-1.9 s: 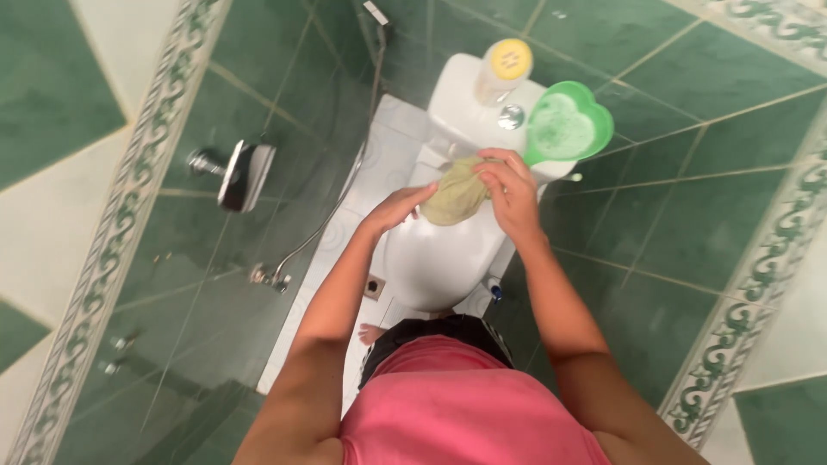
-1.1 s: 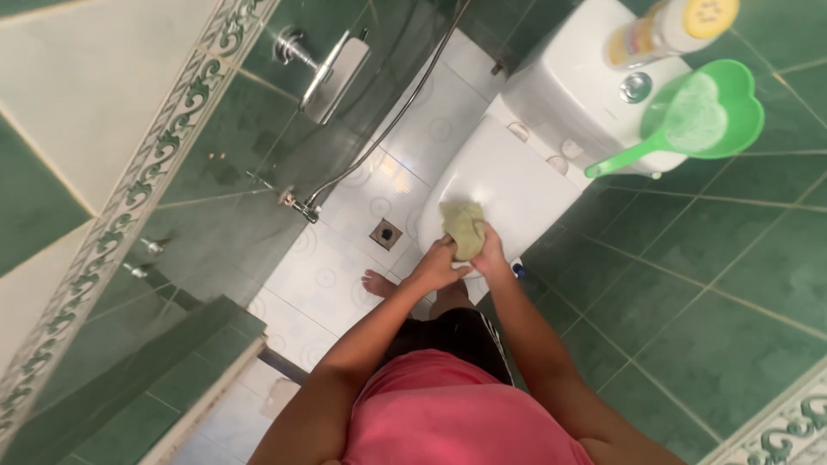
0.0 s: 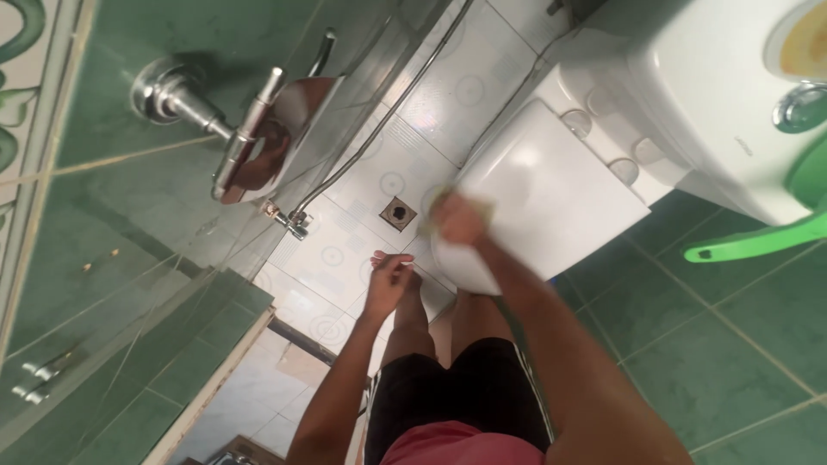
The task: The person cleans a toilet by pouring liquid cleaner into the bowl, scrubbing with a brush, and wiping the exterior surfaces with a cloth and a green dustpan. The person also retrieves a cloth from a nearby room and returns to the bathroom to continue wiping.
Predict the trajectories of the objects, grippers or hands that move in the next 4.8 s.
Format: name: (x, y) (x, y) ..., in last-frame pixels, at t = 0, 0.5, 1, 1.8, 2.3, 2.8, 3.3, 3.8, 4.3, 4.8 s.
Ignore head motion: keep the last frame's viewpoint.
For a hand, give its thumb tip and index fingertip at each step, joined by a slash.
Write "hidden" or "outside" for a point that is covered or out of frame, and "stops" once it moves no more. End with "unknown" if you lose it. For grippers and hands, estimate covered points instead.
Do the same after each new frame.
yellow-green cloth: (456, 214) (479, 257) (514, 246) (487, 288) (478, 177) (307, 327) (306, 306) (375, 285) (499, 229) (516, 173)
left hand: (411, 267)/(412, 257) (429, 262)/(430, 254) (461, 257)/(464, 250) (406, 298)/(410, 291) (316, 314)/(320, 306) (283, 341)/(284, 318) (311, 346)/(306, 326) (388, 313)/(389, 287) (397, 261)/(404, 249) (406, 247)/(412, 240)
right hand: (441, 222)/(433, 207) (477, 268)/(463, 249) (497, 259)/(506, 235) (504, 281)/(512, 290) (494, 188)/(479, 164) (330, 305)/(312, 299) (333, 291)/(314, 287) (408, 266)/(372, 264) (512, 230)/(527, 204) (485, 208)/(500, 167)

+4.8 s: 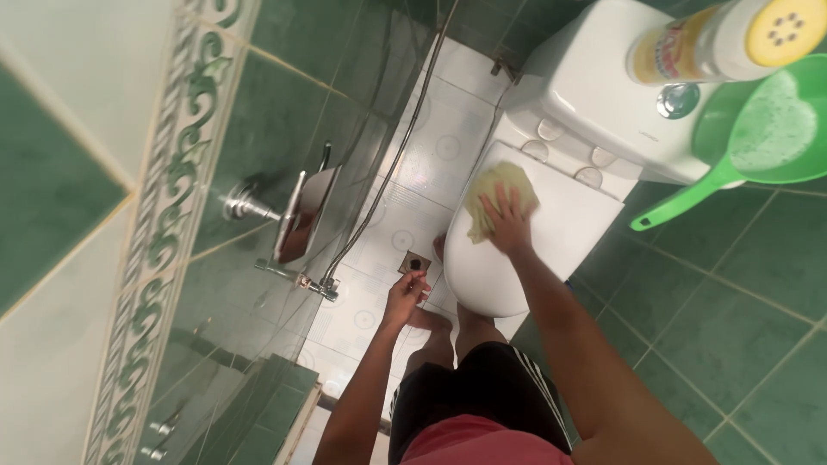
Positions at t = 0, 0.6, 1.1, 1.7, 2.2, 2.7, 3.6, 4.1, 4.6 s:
yellow-green cloth: (499, 198) (510, 145) (547, 162) (498, 195) (466, 271) (473, 239) (530, 283) (616, 203) (611, 210)
left hand: (422, 281)/(426, 274) (418, 271)/(421, 267) (426, 266)/(428, 260) (445, 262)/(447, 256) (436, 270)/(438, 265) (424, 291)/(426, 286) (473, 283)/(472, 280) (506, 277)/(502, 275) (518, 262)/(513, 241)
right hand: (482, 233)/(484, 196) (514, 152)/(520, 143) (549, 165)/(557, 169) (493, 217)/(497, 194) (475, 293)/(459, 282) (465, 260)/(458, 239) (510, 297)/(520, 278) (615, 212)/(628, 198) (612, 201)/(613, 196)

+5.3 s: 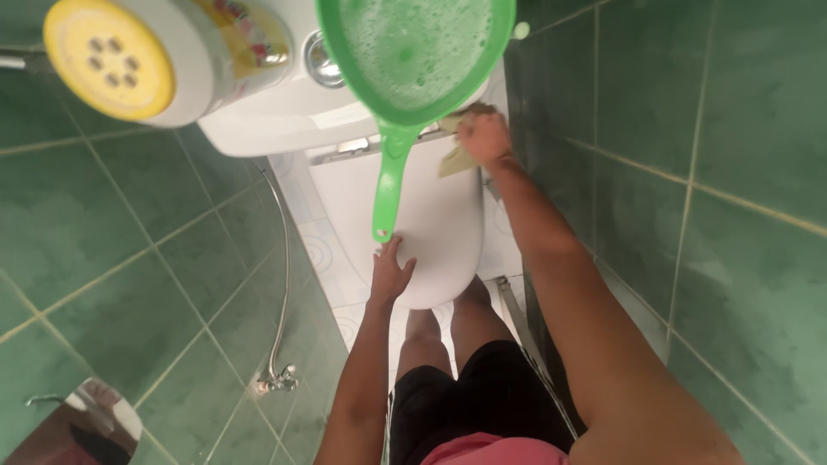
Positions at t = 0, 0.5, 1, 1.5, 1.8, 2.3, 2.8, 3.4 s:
yellow-green cloth: (461, 137) (390, 141) (397, 159) (345, 156) (355, 157) (352, 157) (354, 159) (349, 155)
left hand: (415, 262)/(400, 238) (423, 264)/(404, 241) (419, 266)/(405, 239) (426, 264)/(408, 240) (421, 259)/(409, 238) (420, 253)/(409, 234) (389, 241)/(360, 215) (394, 250)/(363, 214)
right hand: (458, 127)/(460, 120) (393, 157)/(386, 145) (382, 156)/(373, 141) (329, 170)/(318, 151) (337, 168)/(337, 147) (328, 170)/(335, 141) (335, 172)/(335, 141) (324, 163)/(321, 155)

